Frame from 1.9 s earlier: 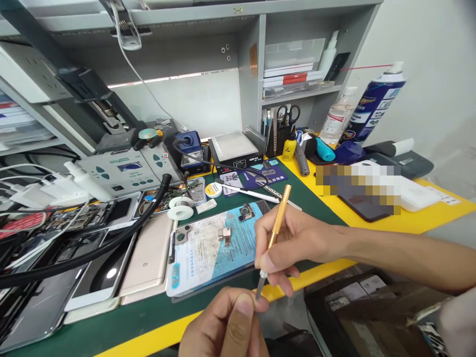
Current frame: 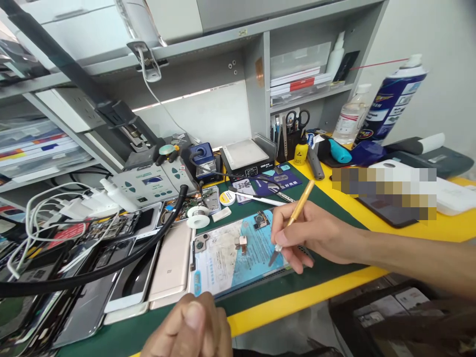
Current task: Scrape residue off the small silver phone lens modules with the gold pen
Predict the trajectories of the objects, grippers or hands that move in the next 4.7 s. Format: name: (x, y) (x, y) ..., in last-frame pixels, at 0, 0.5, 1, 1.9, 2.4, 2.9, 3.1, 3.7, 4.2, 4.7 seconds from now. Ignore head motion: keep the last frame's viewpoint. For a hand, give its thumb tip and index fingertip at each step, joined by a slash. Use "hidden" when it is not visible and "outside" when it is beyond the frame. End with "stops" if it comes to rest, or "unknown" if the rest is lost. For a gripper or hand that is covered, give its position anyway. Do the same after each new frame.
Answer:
gold pen knife: (294, 217) (296, 219) (294, 202) (284, 195) (282, 197) (281, 197) (281, 197) (278, 256) (276, 247) (267, 241)
small silver lens module with flex cable: (242, 243) (242, 243) (242, 243) (241, 240) (239, 234) (239, 238) (238, 237) (236, 237) (232, 231) (229, 232)
right hand: (277, 244)/(285, 244) (275, 247)/(279, 245) (274, 215)/(281, 222) (267, 205)/(275, 212) (266, 208)/(271, 214) (265, 209)/(272, 214) (264, 209)/(271, 215) (242, 246)/(241, 236) (240, 234)/(234, 229) (239, 230)/(234, 226)

